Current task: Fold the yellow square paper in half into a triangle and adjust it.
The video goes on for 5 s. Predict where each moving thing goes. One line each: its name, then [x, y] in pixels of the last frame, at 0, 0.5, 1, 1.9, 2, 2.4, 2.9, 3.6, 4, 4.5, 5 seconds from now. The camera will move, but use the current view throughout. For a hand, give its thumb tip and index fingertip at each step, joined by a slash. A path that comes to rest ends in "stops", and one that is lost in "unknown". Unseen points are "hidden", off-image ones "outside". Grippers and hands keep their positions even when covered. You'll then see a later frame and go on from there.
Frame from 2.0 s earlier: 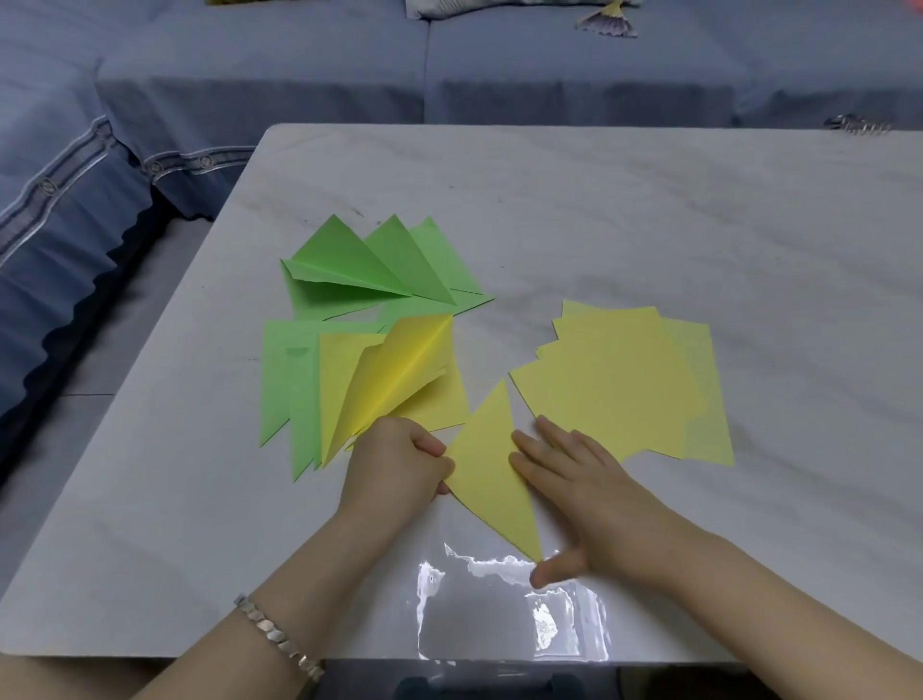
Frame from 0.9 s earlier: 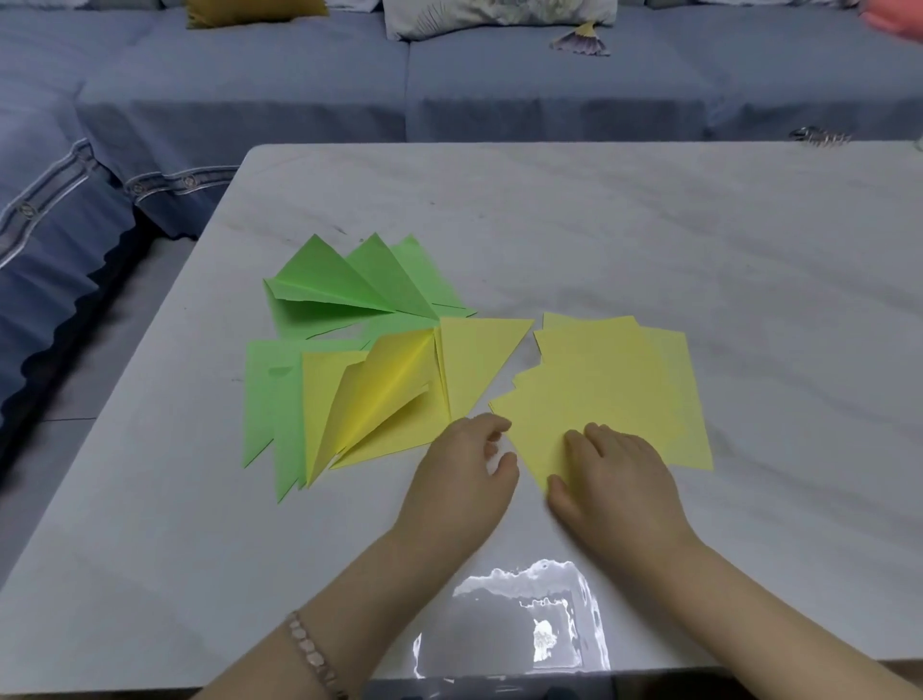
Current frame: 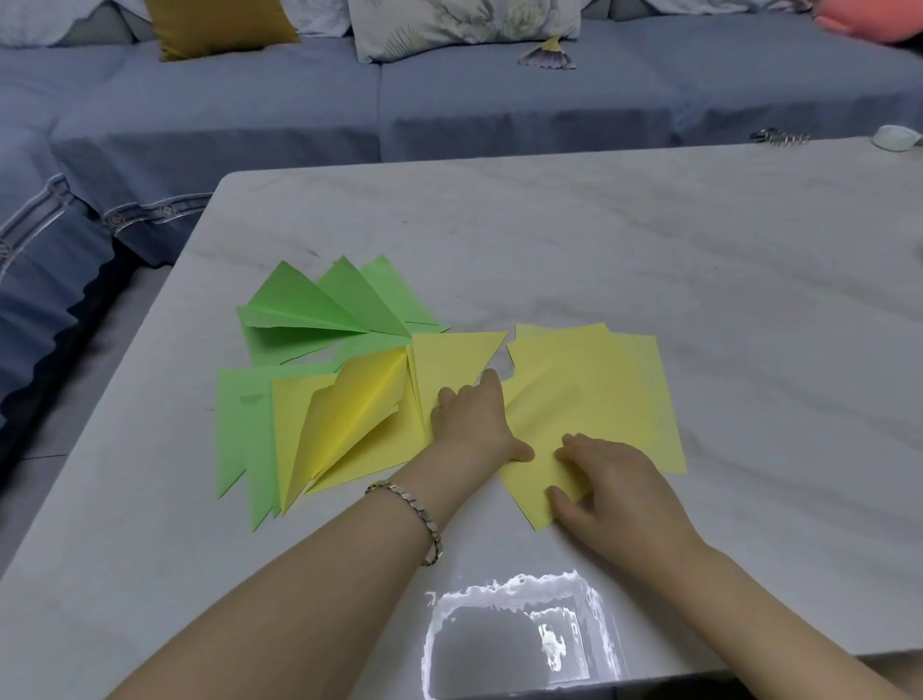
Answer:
yellow square paper: [551, 436] [519, 443] [490, 468] [498, 487] [497, 487] [503, 497] [495, 497] [494, 498] [492, 499] [491, 503] [464, 546]
left hand: [533, 447]/[494, 390] [488, 427]/[485, 406] [442, 515]/[468, 430] [490, 458]/[487, 434] [489, 458]/[483, 439] [498, 472]/[478, 443] [479, 462]/[473, 433] [479, 455]/[476, 431] [473, 461]/[473, 437] [472, 465]/[479, 444] [459, 487]/[460, 480]
right hand: [556, 510]/[567, 481] [551, 469]/[531, 447] [511, 456]/[511, 469] [497, 454]/[519, 433] [495, 451]/[524, 427] [491, 457]/[513, 432] [499, 453]/[507, 435] [506, 453]/[496, 440] [501, 457]/[496, 444] [495, 461]/[491, 446] [451, 489]/[436, 489]

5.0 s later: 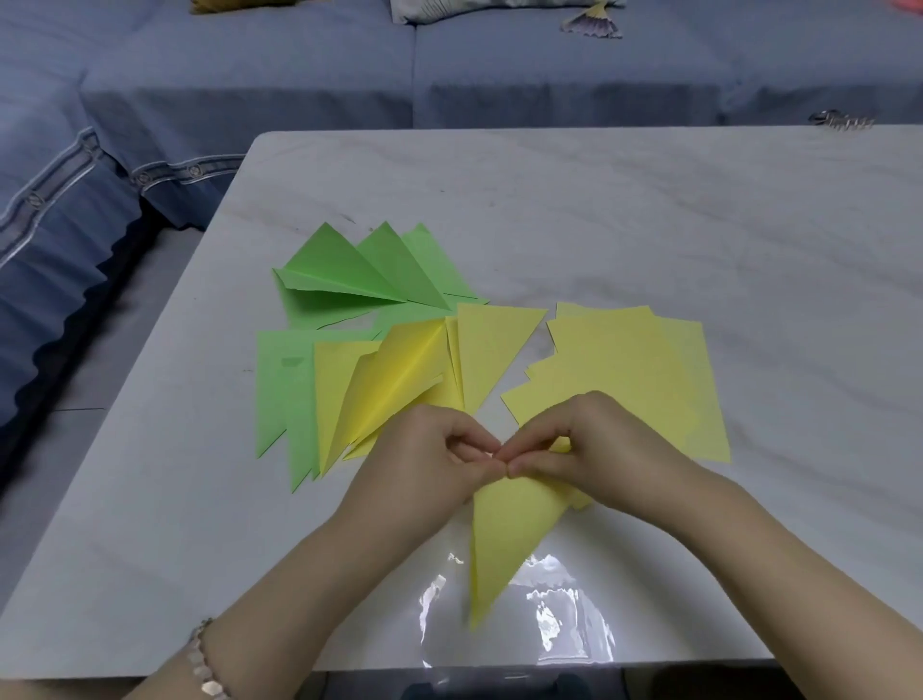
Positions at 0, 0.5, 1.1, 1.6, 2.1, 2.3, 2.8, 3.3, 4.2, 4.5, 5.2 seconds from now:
yellow square paper: [512, 520] [459, 472] [460, 472] [458, 471] [417, 449] [404, 432] [379, 446] stops
yellow square paper: hidden hidden hidden hidden [588, 398] [588, 398] [597, 409] [596, 412] [549, 406] [520, 448] [550, 456]
left hand: [507, 461]/[513, 454] [428, 442]/[431, 443] [424, 441]/[432, 440] [422, 441]/[427, 437] [375, 411]/[384, 413] [346, 414]/[368, 398] [559, 422]/[532, 370] [547, 392]/[535, 372] [488, 410]/[468, 408] [493, 444]/[499, 402] [532, 433]/[543, 391]
right hand: [499, 463]/[485, 461] [483, 508]/[473, 497] [491, 450]/[497, 445] [474, 501]/[481, 399] [520, 507]/[536, 462] [554, 462]/[590, 400] [572, 487]/[592, 407] [565, 484]/[588, 405] [594, 424]/[575, 403] [566, 471]/[544, 473] [559, 433]/[580, 402]

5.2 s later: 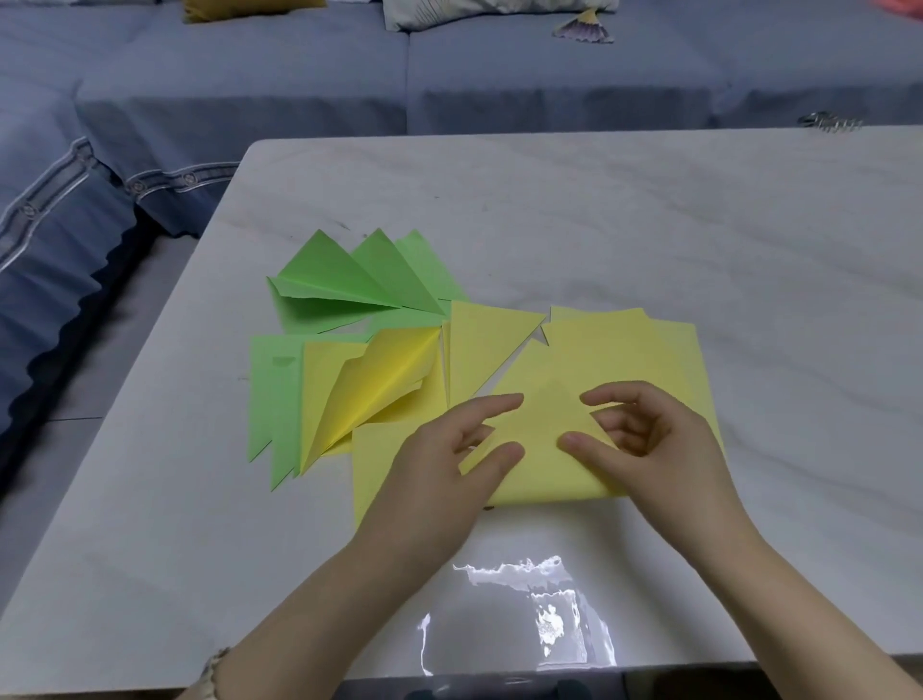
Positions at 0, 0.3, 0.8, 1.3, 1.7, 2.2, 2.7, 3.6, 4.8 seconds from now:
yellow square paper: [544, 462] [543, 465] [541, 476] [544, 481] [549, 482] [548, 483] [546, 486] [550, 486] [481, 479]
left hand: [526, 439]/[536, 397] [531, 439]/[539, 404] [534, 439]/[531, 420] [536, 445]/[538, 425] [542, 440]/[545, 413] [534, 442]/[540, 414] [541, 441]/[542, 423] [548, 441]/[543, 416] [444, 452]/[445, 460]
right hand: [552, 438]/[573, 407] [556, 431]/[564, 403] [542, 433]/[557, 401] [533, 431]/[551, 430] [542, 419]/[557, 444] [537, 424]/[554, 407] [540, 425]/[541, 418] [544, 424]/[542, 417] [507, 481]/[507, 485]

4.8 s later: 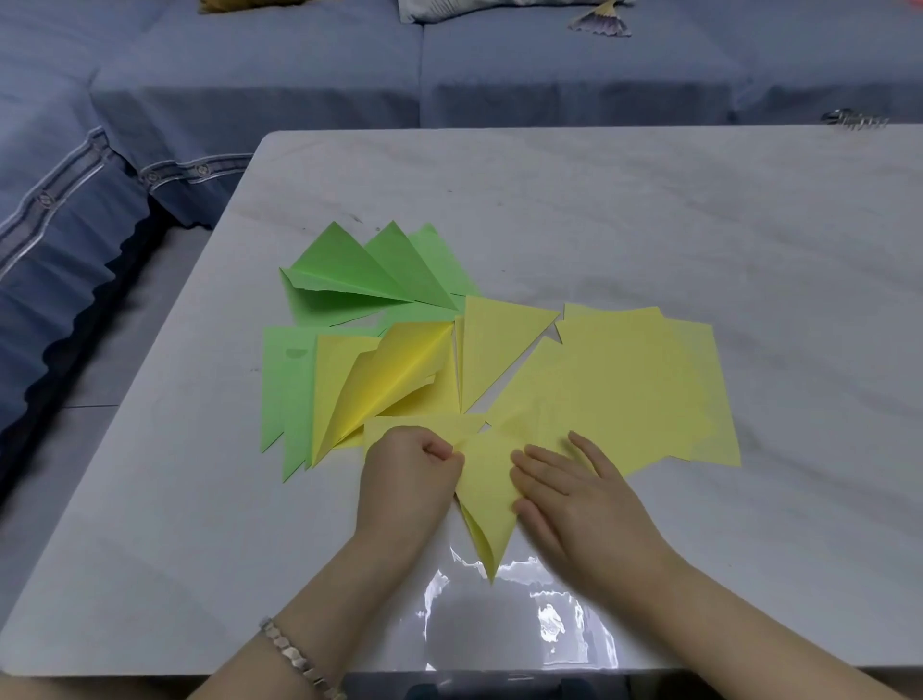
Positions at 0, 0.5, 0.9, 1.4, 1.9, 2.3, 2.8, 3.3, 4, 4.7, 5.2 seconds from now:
yellow square paper: [493, 476] [497, 476] [497, 476] [462, 464] [402, 399] [352, 372] [366, 389] stops
yellow square paper: hidden hidden hidden [586, 398] [569, 407] [561, 411] [588, 414] [606, 425] [493, 489] [555, 501] [562, 500]
left hand: [456, 447]/[457, 456] [454, 452]/[458, 463] [454, 449]/[457, 459] [424, 429]/[423, 442] [377, 389]/[376, 347] [390, 411]/[416, 357] [551, 423]/[512, 380] [545, 416]/[531, 403] [468, 449]/[465, 444] [551, 469]/[571, 446] [549, 461]/[560, 413]
right hand: [520, 478]/[518, 483] [537, 449]/[541, 449] [495, 517]/[531, 401] [484, 564]/[510, 485] [548, 464]/[574, 403] [561, 485]/[585, 454] [582, 491]/[596, 472] [600, 505]/[613, 485] [561, 504]/[545, 512] [546, 468]/[561, 467] [559, 454]/[590, 467]

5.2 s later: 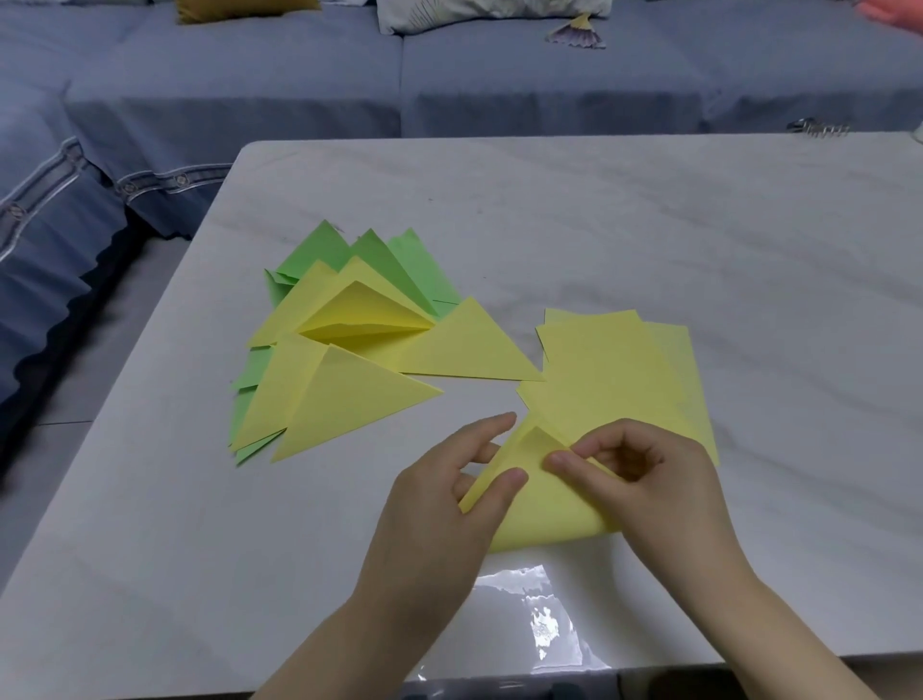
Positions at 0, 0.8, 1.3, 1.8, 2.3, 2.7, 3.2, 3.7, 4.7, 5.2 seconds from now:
yellow square paper: [541, 502] [551, 508] [557, 510] [559, 510] [553, 511] [538, 500] [471, 466] [476, 468] [480, 469] [384, 407]
left hand: [529, 464]/[537, 417] [535, 469]/[548, 428] [548, 475]/[544, 418] [536, 469]/[550, 424] [529, 461]/[563, 445] [532, 438]/[536, 445] [435, 452]/[436, 457] [427, 455]/[431, 464] [425, 455]/[429, 465] [354, 367]/[351, 324]
right hand: [538, 457]/[568, 469] [545, 461]/[567, 450] [551, 452]/[559, 441] [550, 456]/[555, 441] [548, 453]/[545, 442] [527, 443]/[510, 434] [485, 492]/[480, 492] [498, 436]/[504, 470] [471, 567]/[502, 480] [569, 466]/[578, 436]

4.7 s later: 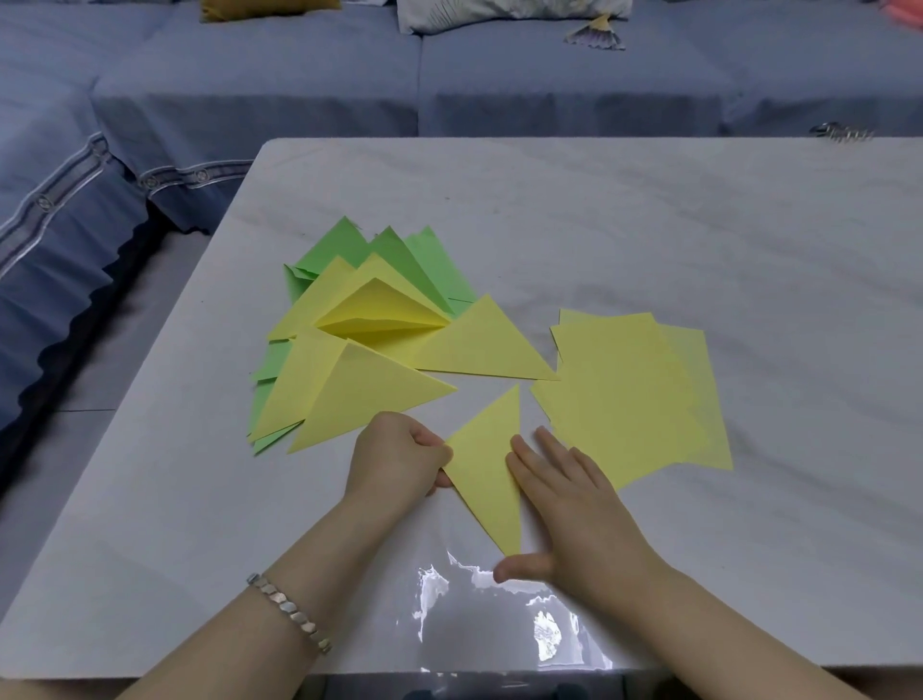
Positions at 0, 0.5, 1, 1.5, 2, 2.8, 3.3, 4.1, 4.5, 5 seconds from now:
yellow square paper: [492, 466] [399, 402] [381, 407] stops
yellow square paper: [613, 397] [613, 397] [613, 397] [622, 403] [633, 408] [598, 407] [525, 466] [563, 466] stops
left hand: [438, 450]/[442, 461] [371, 362]/[369, 320] [505, 442]/[519, 428] [584, 414]/[558, 361] [576, 386]/[572, 361] [530, 406]/[518, 419] [492, 450]/[506, 422] [544, 448]/[561, 412] [539, 442]/[551, 410] [543, 436]/[554, 420]
right hand: [482, 562]/[514, 479] [581, 466]/[591, 437] [604, 472]/[629, 454] [602, 501]/[628, 489] [605, 514]/[625, 473] [617, 456]/[612, 415] [578, 501]/[563, 504] [571, 445]/[588, 455] [575, 447]/[591, 418] [580, 440]/[593, 420]

